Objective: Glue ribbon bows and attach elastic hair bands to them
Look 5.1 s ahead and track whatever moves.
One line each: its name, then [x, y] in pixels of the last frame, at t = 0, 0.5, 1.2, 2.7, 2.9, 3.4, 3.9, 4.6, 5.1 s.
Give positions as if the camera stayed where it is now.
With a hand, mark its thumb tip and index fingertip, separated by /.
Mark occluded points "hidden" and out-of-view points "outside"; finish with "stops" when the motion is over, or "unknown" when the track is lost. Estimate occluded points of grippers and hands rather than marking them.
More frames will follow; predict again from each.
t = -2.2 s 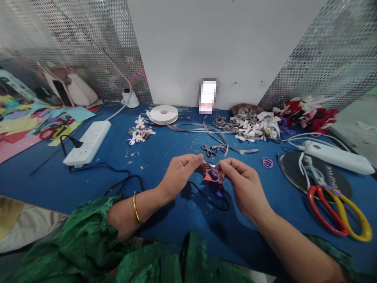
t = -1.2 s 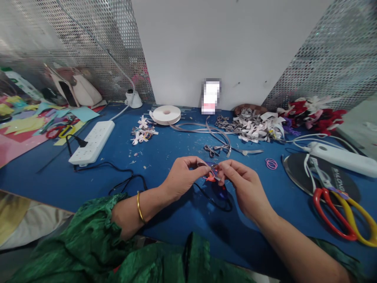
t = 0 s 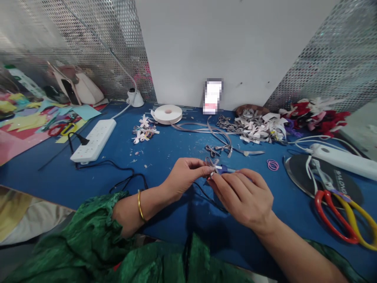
right hand: [214, 183]/[210, 179] [225, 165]/[220, 163] [217, 170]/[213, 173] [215, 169]/[214, 175] stops

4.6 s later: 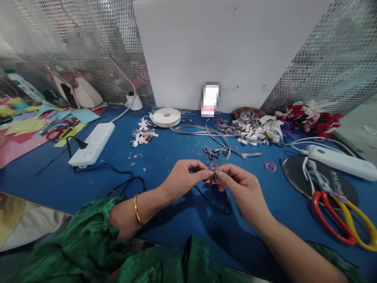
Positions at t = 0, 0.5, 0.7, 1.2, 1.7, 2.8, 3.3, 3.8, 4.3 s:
gray ribbon bow with hair band: [214, 171] [213, 173] [212, 171] [213, 173] [213, 172] [214, 173] [214, 173] [205, 160] [142, 127]
left hand: [215, 172]/[211, 179] [215, 173]/[210, 180] [213, 171]/[209, 179] [215, 174]/[210, 181] [216, 173]/[210, 178] [215, 175]/[210, 179] [215, 175]/[210, 179] [206, 159]/[203, 164] [142, 126]/[141, 127]
right hand: [215, 171]/[216, 177] [214, 171]/[214, 177] [224, 164]/[216, 170] [214, 171]/[214, 178] [216, 171]/[216, 178] [215, 172]/[215, 179] [216, 171]/[216, 178] [222, 166]/[219, 165] [226, 163]/[222, 163]

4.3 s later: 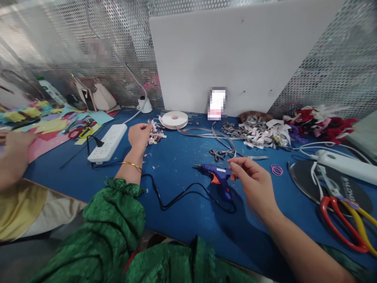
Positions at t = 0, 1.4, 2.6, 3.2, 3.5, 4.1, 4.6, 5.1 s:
pink elastic hair band: [276, 170] [274, 167] [216, 176] [219, 175] [223, 183] [215, 178] [210, 172] hidden
white ribbon bow: hidden hidden hidden hidden [268, 138] [263, 134] [217, 165] [220, 178]
left hand: [152, 127]/[152, 128] [227, 196]/[224, 205] [225, 182]/[219, 181] [222, 174]/[216, 181] [227, 182]/[219, 188] [220, 172]/[221, 179] [216, 167]/[217, 171] [218, 175]/[217, 182]
right hand: [231, 163]/[228, 163] [282, 167]/[278, 170] [220, 173]/[215, 177] [267, 139]/[263, 139] [259, 144]/[263, 140] [266, 148]/[259, 138] [223, 193]/[213, 178] [234, 176]/[231, 175]

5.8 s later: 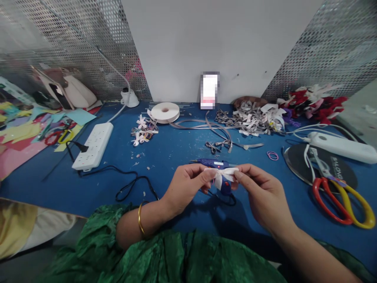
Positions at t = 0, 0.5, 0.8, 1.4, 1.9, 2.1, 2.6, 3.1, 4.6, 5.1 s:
white ribbon bow: [221, 175] [223, 176] [220, 176] [220, 167] [222, 167] [222, 165] [222, 163] [227, 163] [230, 162] [228, 174]
left hand: [218, 172]/[214, 183] [210, 163]/[211, 173] [194, 155]/[195, 156] [222, 159]/[223, 163] [219, 158]/[223, 163] [224, 157]/[223, 161] [231, 155]/[225, 161] [231, 161]/[227, 165] [228, 166]/[226, 173] [238, 169]/[226, 173]
right hand: [233, 172]/[232, 177] [238, 171]/[236, 176] [236, 170]/[234, 175] [225, 162]/[226, 173] [228, 164]/[227, 172] [229, 164]/[228, 170] [230, 165]/[228, 166] [230, 162]/[230, 167] [230, 163]/[230, 170] [232, 172]/[233, 178]

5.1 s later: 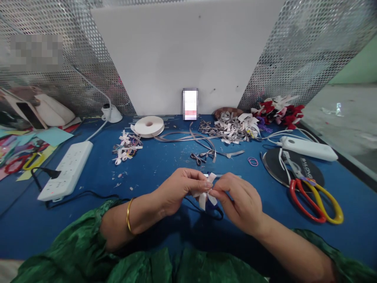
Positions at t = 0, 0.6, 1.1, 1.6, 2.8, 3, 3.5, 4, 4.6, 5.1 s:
white ribbon bow: [209, 191] [207, 182] [211, 185] [210, 183] [210, 177] [210, 180] [214, 181] [211, 175] [208, 175] [210, 180]
left hand: [217, 186]/[207, 190] [214, 178]/[207, 185] [215, 183]/[211, 185] [212, 183]/[209, 189] [212, 176]/[209, 180] [213, 179]/[207, 184] [212, 185]/[212, 191] [210, 165]/[208, 175] [202, 154]/[201, 161] [211, 171]/[204, 170]
right hand: [212, 188]/[214, 195] [211, 184]/[211, 190] [214, 176]/[211, 179] [213, 174]/[210, 182] [213, 173]/[213, 177] [213, 175]/[213, 179] [213, 173]/[214, 180] [217, 169]/[215, 170] [216, 171]/[216, 173] [213, 175]/[214, 177]

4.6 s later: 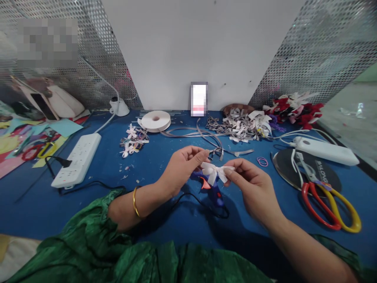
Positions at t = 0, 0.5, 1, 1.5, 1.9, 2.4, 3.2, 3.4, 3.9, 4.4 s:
pink elastic hair band: hidden hidden [179, 173] [179, 173] [179, 173] [189, 164] [204, 157] [205, 150] [196, 152] [194, 144]
white ribbon bow: [217, 172] [219, 177] [202, 156] [171, 163] [173, 164] [170, 161] [173, 164] [173, 164] [176, 165] [180, 171]
blue hot glue gun: [212, 186] [212, 186] [212, 186] [207, 176] [208, 175] [216, 165] [232, 164] [232, 165] [234, 164] hidden
left hand: [212, 151]/[209, 157] [220, 168]/[213, 167] [202, 153]/[200, 157] [171, 161]/[170, 164] [173, 162]/[173, 165] [170, 159]/[170, 162] [173, 161]/[173, 165] [173, 161]/[173, 165] [176, 164]/[175, 167] [179, 167]/[179, 170]
right hand: [225, 169]/[224, 171] [222, 172]/[222, 175] [225, 173]/[226, 178] [209, 190]/[220, 187] [215, 184]/[221, 181] [224, 177]/[227, 178] [230, 179]/[236, 193] [229, 180]/[235, 195] [231, 177]/[237, 194] unknown

